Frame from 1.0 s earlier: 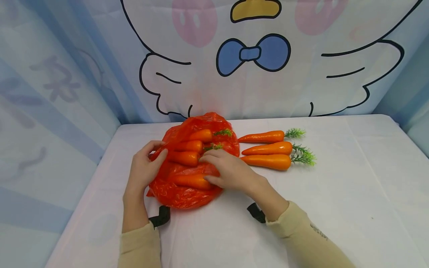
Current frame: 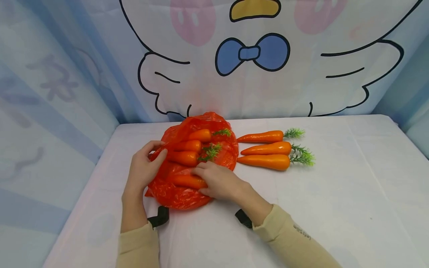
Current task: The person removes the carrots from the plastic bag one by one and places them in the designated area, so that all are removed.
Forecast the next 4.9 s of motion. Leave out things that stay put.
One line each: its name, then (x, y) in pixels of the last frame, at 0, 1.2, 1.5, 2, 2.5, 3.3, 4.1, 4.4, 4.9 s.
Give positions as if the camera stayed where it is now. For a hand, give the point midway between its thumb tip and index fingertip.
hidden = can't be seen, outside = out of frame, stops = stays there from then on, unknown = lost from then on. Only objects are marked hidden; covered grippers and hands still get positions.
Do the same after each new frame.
orange carrot with green top: (192, 181) (205, 166) (217, 166) (235, 169) (253, 170) (267, 178) (267, 179) (269, 178) (270, 176)
right hand: (196, 182) (209, 168) (221, 167) (241, 170) (257, 171) (269, 178) (274, 180) (275, 180) (276, 177)

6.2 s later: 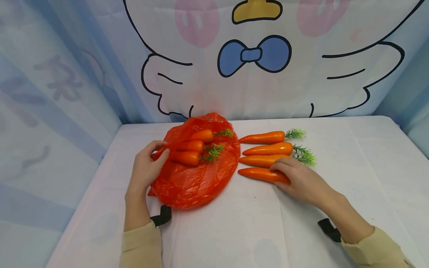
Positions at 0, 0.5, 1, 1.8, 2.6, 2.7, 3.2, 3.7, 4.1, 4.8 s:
orange carrot with green top: (184, 158) (184, 158) (184, 158) (184, 158) (184, 158) (184, 157) (181, 157) (183, 165) (187, 168) (188, 167)
right hand: (273, 176) (272, 176) (256, 166) (213, 159) (187, 157) (186, 157) (183, 159) (189, 165) (194, 169) (196, 167)

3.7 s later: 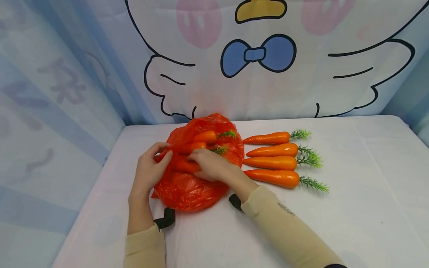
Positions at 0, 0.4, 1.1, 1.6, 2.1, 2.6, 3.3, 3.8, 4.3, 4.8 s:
orange carrot with green top: (186, 166) (190, 169) (191, 169) (209, 162) (248, 144) (293, 133) (326, 137) (334, 145) (339, 140) (339, 139)
right hand: (192, 167) (197, 170) (199, 169) (216, 162) (252, 147) (295, 136) (327, 138) (338, 144) (343, 141) (342, 139)

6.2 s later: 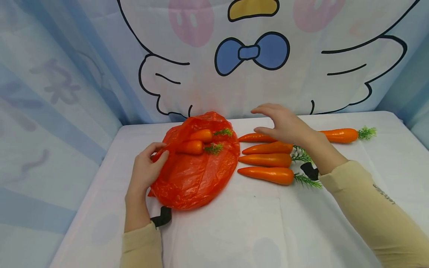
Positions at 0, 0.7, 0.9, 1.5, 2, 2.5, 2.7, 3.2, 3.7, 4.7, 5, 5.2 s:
orange carrot with green top: (188, 147) (188, 147) (188, 147) (184, 147) (183, 151) (187, 161) (189, 164) (191, 167) (192, 166) (252, 141) (274, 139) (288, 138)
right hand: (254, 123) (210, 133) (201, 137) (189, 144) (190, 150) (195, 160) (197, 163) (198, 166) (198, 164) (256, 143) (277, 141) (290, 140)

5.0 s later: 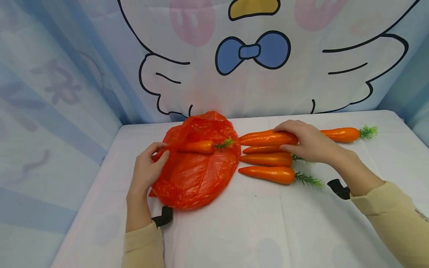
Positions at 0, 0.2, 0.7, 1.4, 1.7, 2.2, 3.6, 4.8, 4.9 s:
orange carrot with green top: (275, 138) (289, 138) (322, 137) (341, 145) stops
right hand: (278, 140) (291, 139) (322, 139) (343, 144) (342, 149) (347, 149) (333, 135) (230, 130) (225, 131)

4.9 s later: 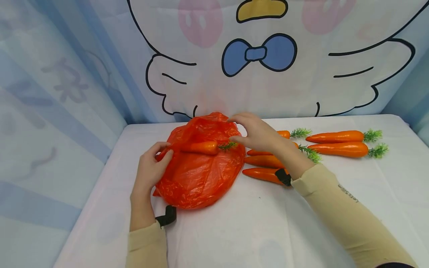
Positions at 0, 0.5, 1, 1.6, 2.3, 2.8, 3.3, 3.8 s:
orange carrot with green top: (202, 148) (202, 148) (199, 147) (198, 148) (199, 161) (200, 161) (201, 161) (214, 155)
right hand: (230, 132) (210, 140) (200, 148) (203, 149) (206, 161) (206, 161) (208, 161) (221, 156)

